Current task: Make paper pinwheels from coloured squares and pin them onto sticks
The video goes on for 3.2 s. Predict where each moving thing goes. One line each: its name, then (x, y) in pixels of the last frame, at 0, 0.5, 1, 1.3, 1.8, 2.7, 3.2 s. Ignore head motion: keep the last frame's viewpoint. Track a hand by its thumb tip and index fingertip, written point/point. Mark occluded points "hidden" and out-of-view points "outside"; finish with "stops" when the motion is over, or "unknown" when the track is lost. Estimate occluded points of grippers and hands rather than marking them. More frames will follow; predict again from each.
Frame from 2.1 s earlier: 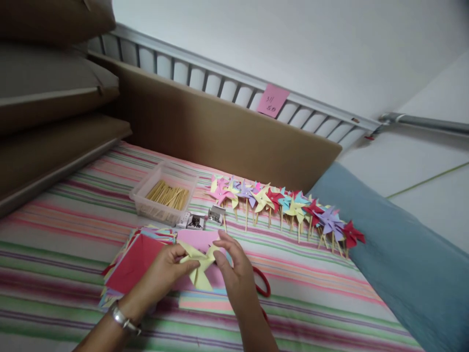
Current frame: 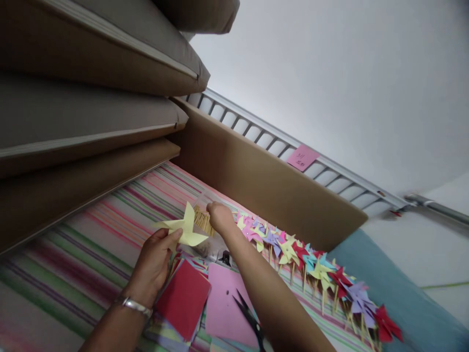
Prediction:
yellow paper pinwheel: (185, 230) (242, 302) (255, 322) (248, 314) (241, 314) stops
wooden stick: hidden (247, 290) (260, 304) (253, 303) (246, 304) stops
left hand: (185, 229)/(183, 225) (242, 299)/(243, 301) (259, 318)/(262, 324) (253, 311)/(256, 313) (249, 311)/(249, 312) stops
right hand: (207, 212)/(207, 211) (253, 297)/(246, 297) (264, 311)/(263, 310) (257, 309)/(255, 310) (248, 309)/(248, 310) stops

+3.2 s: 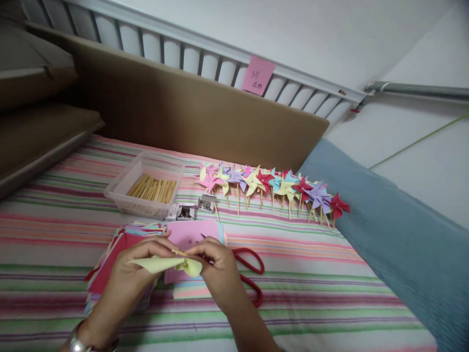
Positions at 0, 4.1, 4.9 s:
yellow paper pinwheel: (169, 264) (276, 184) (276, 184)
wooden stick: (182, 254) (272, 206) (272, 206)
right hand: (183, 256)/(182, 257) (270, 215)/(269, 213) (161, 266)/(151, 265)

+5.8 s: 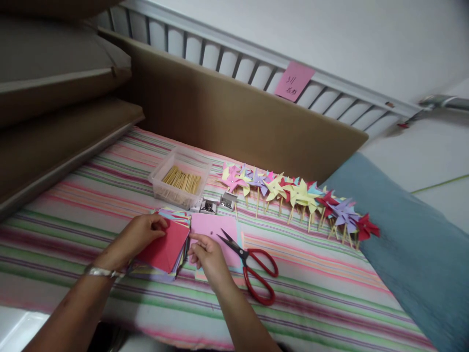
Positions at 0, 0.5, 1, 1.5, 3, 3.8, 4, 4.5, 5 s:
red paper square: (166, 244) (164, 245) (165, 244) (166, 244) (190, 229) (173, 222) (182, 231) (200, 216) (167, 194)
left hand: (166, 232)/(168, 230) (165, 232)/(166, 232) (163, 233)/(165, 232) (164, 233)/(165, 232) (183, 218)/(181, 218) (170, 212)/(165, 214) (177, 212)/(173, 216) (200, 219)/(196, 219) (170, 200)/(163, 195)
right hand: (193, 245)/(188, 235) (191, 246)/(186, 236) (191, 245)/(188, 233) (190, 244)/(189, 233) (210, 223)/(211, 229) (201, 225)/(200, 220) (195, 230)/(194, 224) (219, 226)/(216, 221) (259, 268)/(245, 241)

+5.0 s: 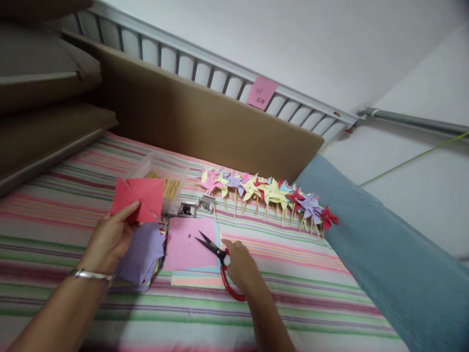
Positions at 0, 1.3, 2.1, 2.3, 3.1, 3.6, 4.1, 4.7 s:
red paper square: (138, 199) (142, 196) (158, 204) (162, 206) (163, 206) (162, 206) (179, 219) (200, 235)
red-handled scissors: (222, 256) (185, 261) (186, 265) (188, 264) (187, 263) (188, 264) (224, 236) (232, 232)
left hand: (142, 205)/(135, 200) (144, 198)/(144, 200) (158, 205)/(161, 206) (162, 208)/(166, 208) stops
right hand: (236, 266)/(224, 242) (179, 276)/(175, 265) (175, 273)/(176, 271) (177, 272)/(177, 269) (176, 273)/(176, 269) (178, 274)/(177, 271) (209, 241)/(213, 230) (216, 239)/(221, 228)

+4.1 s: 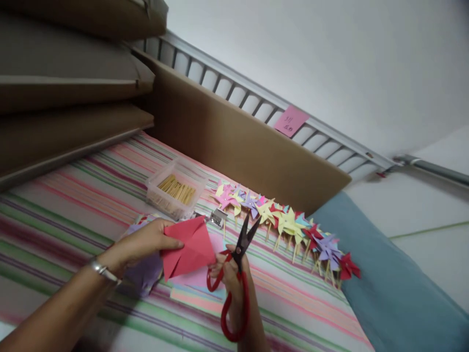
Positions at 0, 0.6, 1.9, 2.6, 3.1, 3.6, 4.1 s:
red paper square: (196, 229) (212, 250) (172, 223) (171, 223) (171, 222) (166, 214) (198, 273)
red-handled scissors: (237, 257) (245, 256) (193, 283) (191, 281) (192, 281) (211, 280) (235, 257)
right hand: (220, 259)/(223, 247) (228, 258)/(234, 248) (180, 294)/(179, 286) (180, 293)/(177, 286) (179, 292)/(178, 287) (207, 296)/(199, 278) (219, 269)/(224, 251)

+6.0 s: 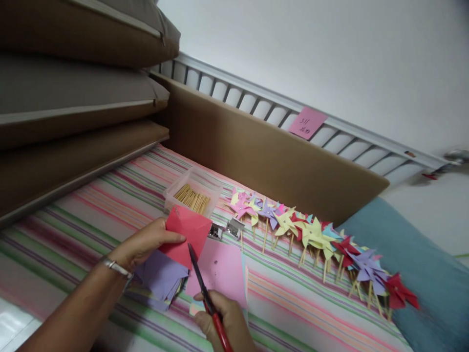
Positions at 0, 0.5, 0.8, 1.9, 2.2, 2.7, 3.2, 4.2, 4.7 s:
red paper square: (185, 236) (187, 237) (187, 236) (219, 293) (237, 271) (205, 242) (181, 234) (184, 237) (182, 240)
red-handled scissors: (207, 298) (206, 299) (206, 298) (256, 280) (277, 274) (242, 279) (207, 298) (208, 299) (243, 281)
left hand: (190, 239)/(193, 235) (189, 240)/(194, 236) (189, 239)/(194, 234) (221, 294)/(225, 293) (236, 264)/(239, 263) (213, 242)/(213, 237) (185, 234)/(191, 229) (188, 238)/(192, 231) (187, 242)/(191, 237)
right hand: (193, 316)/(193, 301) (194, 316)/(193, 302) (194, 315)/(192, 303) (240, 291)/(243, 268) (259, 275)/(266, 263) (227, 281)/(229, 265) (195, 316)/(193, 299) (195, 316)/(193, 301) (228, 289)/(227, 269)

